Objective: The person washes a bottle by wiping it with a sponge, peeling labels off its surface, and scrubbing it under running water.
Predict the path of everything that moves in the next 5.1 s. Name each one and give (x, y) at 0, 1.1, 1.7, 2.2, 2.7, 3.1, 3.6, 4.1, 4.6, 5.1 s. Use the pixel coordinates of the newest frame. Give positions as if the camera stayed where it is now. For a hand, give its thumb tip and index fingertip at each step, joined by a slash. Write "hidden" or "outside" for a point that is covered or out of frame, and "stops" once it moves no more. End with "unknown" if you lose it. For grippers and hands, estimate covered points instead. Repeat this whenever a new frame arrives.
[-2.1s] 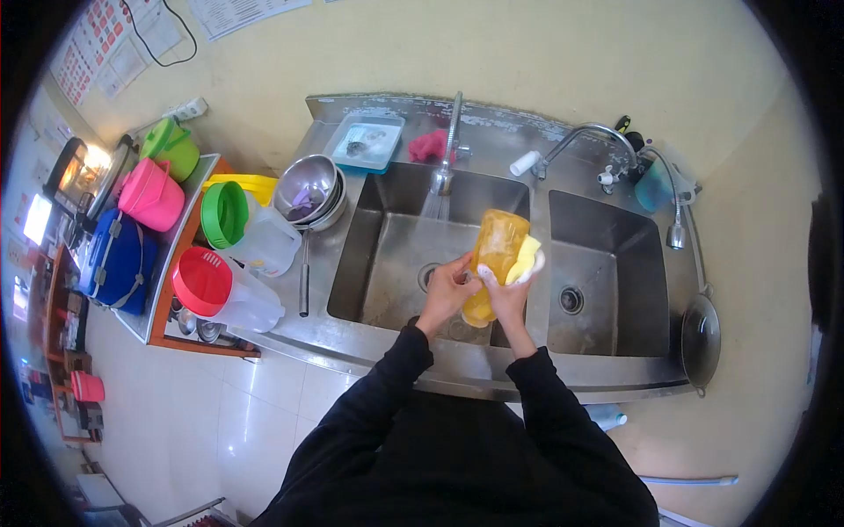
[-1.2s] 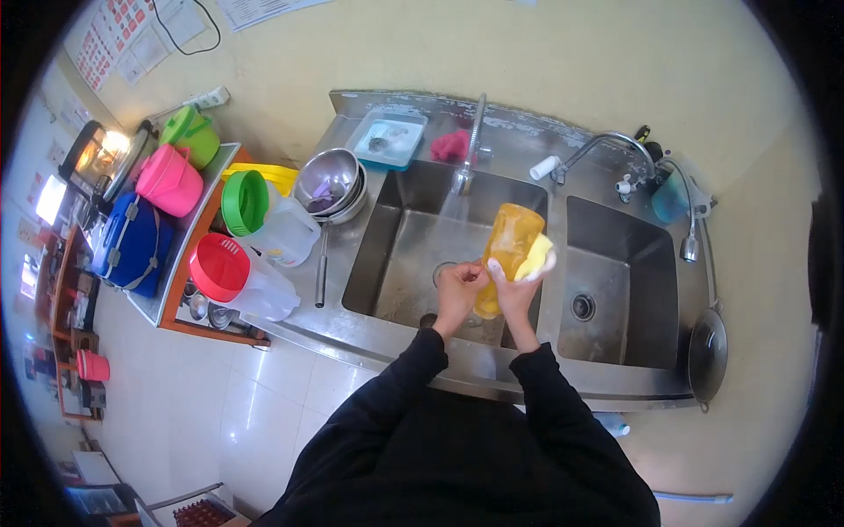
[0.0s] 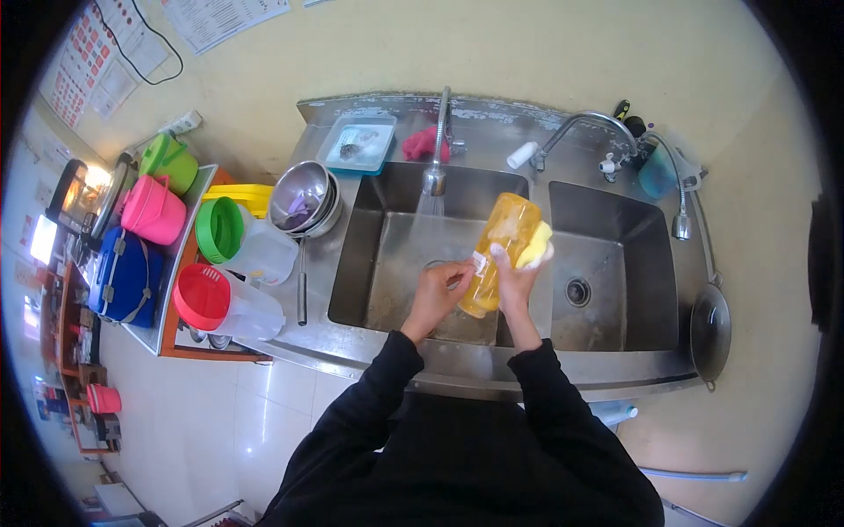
orange translucent plastic bottle: (500, 253) (491, 259) (494, 263) (494, 265) (494, 261) (478, 243) (425, 262) (397, 252) (385, 252) (401, 267)
yellow sponge: (535, 245) (527, 249) (530, 255) (529, 255) (528, 258) (520, 245) (368, 138) (385, 141) (371, 150) (371, 150)
steel wool scrubber: (348, 150) (348, 150) (348, 150) (348, 150) (348, 150) (348, 150) (348, 150) (343, 150) (355, 95) (398, 234)
left hand: (470, 277)/(471, 270) (463, 290)/(465, 280) (467, 287)/(468, 278) (466, 288)/(465, 285) (468, 282)/(466, 284) (461, 290)/(442, 250) (428, 276)/(407, 248) (400, 251)/(374, 240) (369, 235)/(362, 231) (374, 240)/(376, 237)
right hand: (493, 247)/(537, 235) (483, 255)/(533, 242) (484, 262)/(536, 245) (482, 266)/(532, 244) (482, 267)/(531, 245) (483, 247)/(520, 236) (367, 157)/(374, 131) (350, 151)/(352, 143) (354, 101)/(357, 87) (398, 241)/(392, 218)

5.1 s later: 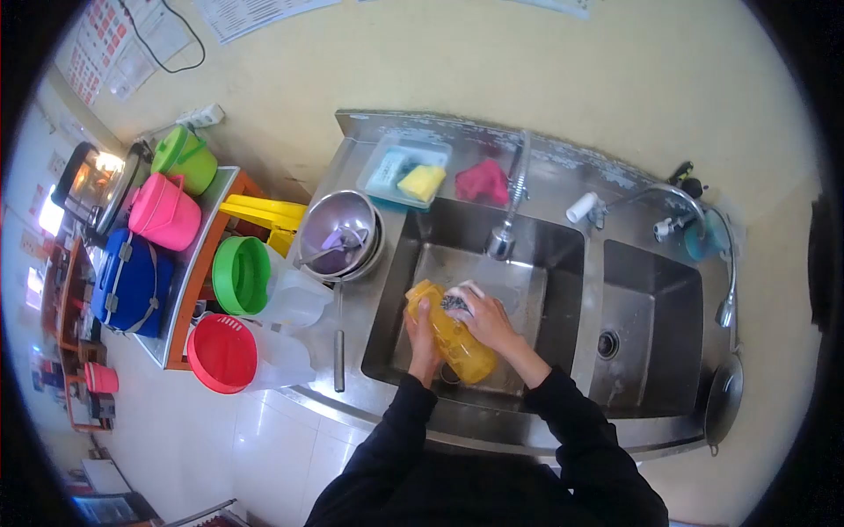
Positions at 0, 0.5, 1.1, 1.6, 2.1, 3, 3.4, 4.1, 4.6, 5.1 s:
orange translucent plastic bottle: (451, 332) (481, 348) (505, 351) (516, 356) (504, 356) (497, 352) (497, 341) (507, 348) (495, 343) (496, 347)
steel wool scrubber: (456, 303) (491, 320) (519, 324) (534, 314) (520, 341) (512, 321) (516, 331) (532, 314) (515, 332) (519, 317)
left hand: (424, 301)/(424, 293) (463, 306)/(466, 304) (491, 304)/(508, 309) (504, 306)/(517, 313) (502, 306)/(514, 314) (487, 320)/(504, 328) (490, 309)/(500, 314) (502, 318)/(512, 326) (486, 312)/(503, 321) (489, 313)/(509, 326)
right hand: (454, 309)/(450, 283) (496, 329)/(487, 314) (523, 330)/(517, 315) (536, 324)/(531, 314) (525, 345)/(519, 337) (509, 323)/(512, 318) (511, 332)/(515, 328) (526, 316)/(530, 315) (514, 331)/(516, 329) (517, 319)/(518, 320)

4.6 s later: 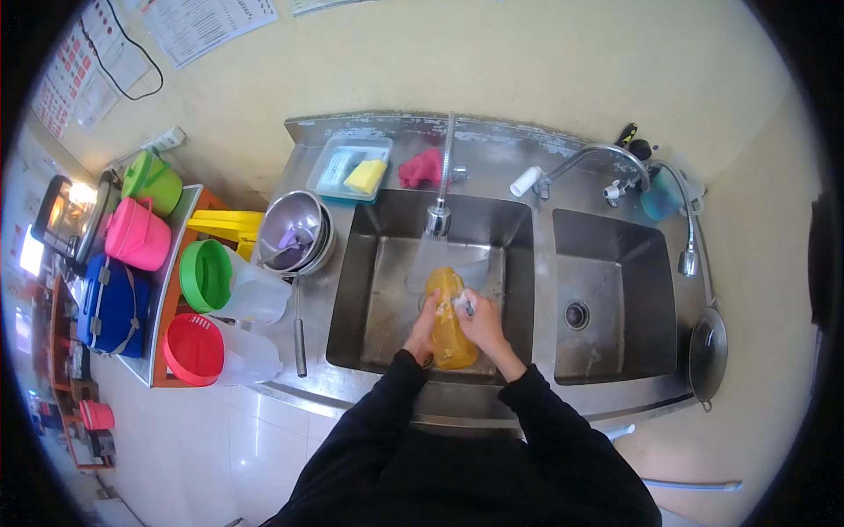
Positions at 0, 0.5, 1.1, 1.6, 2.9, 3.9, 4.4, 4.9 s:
orange translucent plastic bottle: (450, 319) (449, 321) (429, 310) (424, 289) (449, 326) (432, 324) (456, 332) (448, 327)
steel wool scrubber: (463, 303) (467, 289) (439, 274) (459, 265) (463, 293) (448, 307) (474, 270) (461, 296)
left hand: (436, 289)/(455, 296) (437, 289)/(459, 300) (416, 278)/(434, 286) (408, 257)/(430, 267) (440, 293)/(453, 301) (416, 293)/(436, 296) (444, 301)/(468, 311) (430, 298)/(452, 303)
right hand: (462, 303)/(464, 301) (466, 292)/(467, 292) (437, 274)/(440, 273) (455, 261)/(459, 260) (460, 291)/(462, 292) (445, 306)/(444, 306) (473, 273)/(475, 272) (456, 301)/(457, 301)

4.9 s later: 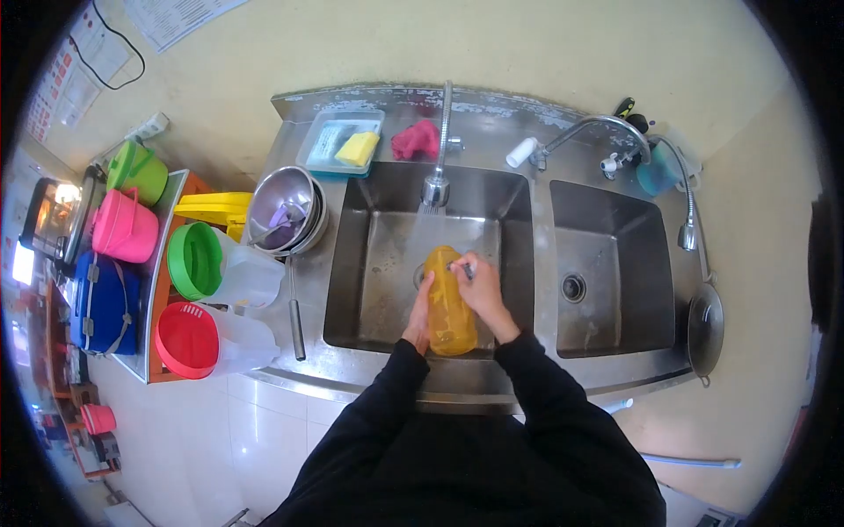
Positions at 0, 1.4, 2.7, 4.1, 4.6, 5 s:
orange translucent plastic bottle: (448, 302) (428, 283) (446, 301) (420, 282) (432, 288) (422, 264)
steel wool scrubber: (462, 269) (455, 271) (463, 273) (434, 244) (443, 249) (453, 262)
left hand: (430, 272)/(451, 276) (405, 257)/(428, 259) (451, 293)/(436, 268) (421, 273)/(397, 251) (439, 282)/(417, 250) (411, 243)/(400, 239)
right hand: (456, 274)/(457, 274) (447, 267)/(451, 260) (462, 274)/(463, 272) (431, 245)/(430, 242) (442, 247)/(441, 246) (445, 259)/(445, 254)

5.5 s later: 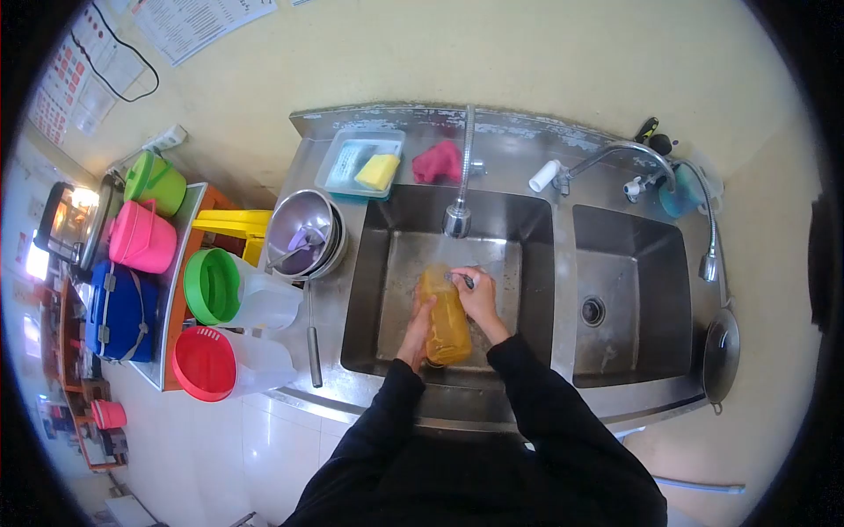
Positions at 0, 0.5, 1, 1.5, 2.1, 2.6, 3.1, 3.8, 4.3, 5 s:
orange translucent plastic bottle: (444, 315) (445, 310) (446, 318) (451, 319) (446, 314) (430, 296) (432, 299) (423, 301) (446, 300) (441, 306)
steel wool scrubber: (462, 279) (473, 311) (478, 322) (471, 303) hidden hidden hidden (457, 297) (456, 282) (454, 271)
left hand: (431, 298)/(421, 285) (429, 297)/(440, 296) (429, 305)/(449, 304) (435, 309)/(450, 308) (432, 302)/(444, 296) (418, 285)/(433, 275) (417, 282)/(438, 272) (403, 296)/(436, 290) (428, 283)/(441, 282) (424, 285)/(441, 285)
right hand: (455, 282)/(453, 276) (470, 293)/(469, 288) (479, 302)/(477, 295) (468, 307)/(469, 306) (455, 280)/(459, 280) (454, 269)/(458, 266) (451, 263)/(454, 261) (448, 274)/(448, 270) (452, 283)/(453, 281) (448, 268)/(450, 266)

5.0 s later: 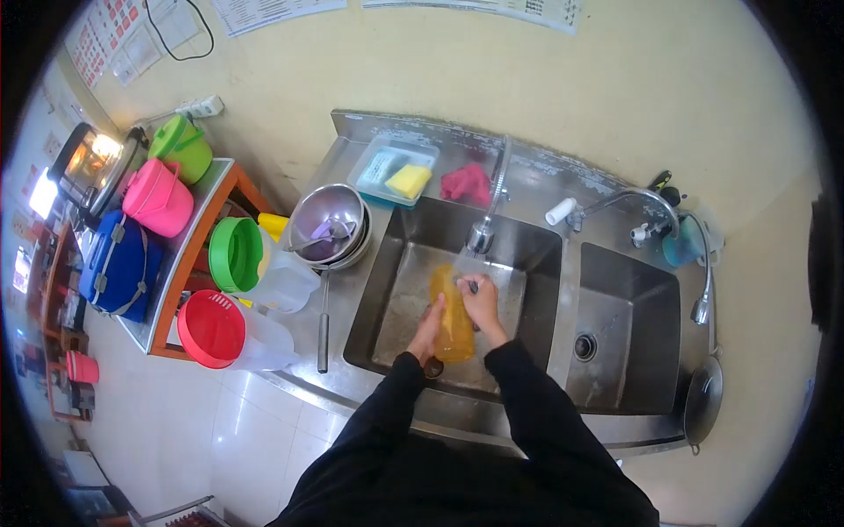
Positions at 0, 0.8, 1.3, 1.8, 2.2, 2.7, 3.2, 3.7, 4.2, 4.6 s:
orange translucent plastic bottle: (451, 315) (446, 325) (452, 310) (433, 310) (456, 307) (470, 328) (459, 295) (460, 297) (457, 302) (482, 320)
steel wool scrubber: (468, 285) (447, 271) (387, 167) stops
left hand: (439, 293)/(453, 296) (461, 332)/(441, 304) (457, 315)/(444, 283) (435, 327)/(421, 297) (460, 315)/(452, 283) (477, 276)/(472, 276) (406, 319)/(409, 315) (447, 265)/(447, 256) (439, 247)/(439, 246) (453, 260)/(466, 253)
right hand: (463, 281)/(465, 279) (444, 276)/(440, 258) (396, 169)/(408, 157) (453, 260)/(453, 260) (458, 296)/(464, 273) (460, 317)/(479, 299) (446, 289)/(473, 266) (444, 289)/(468, 266) (450, 297)/(469, 274) (467, 316)/(496, 295)

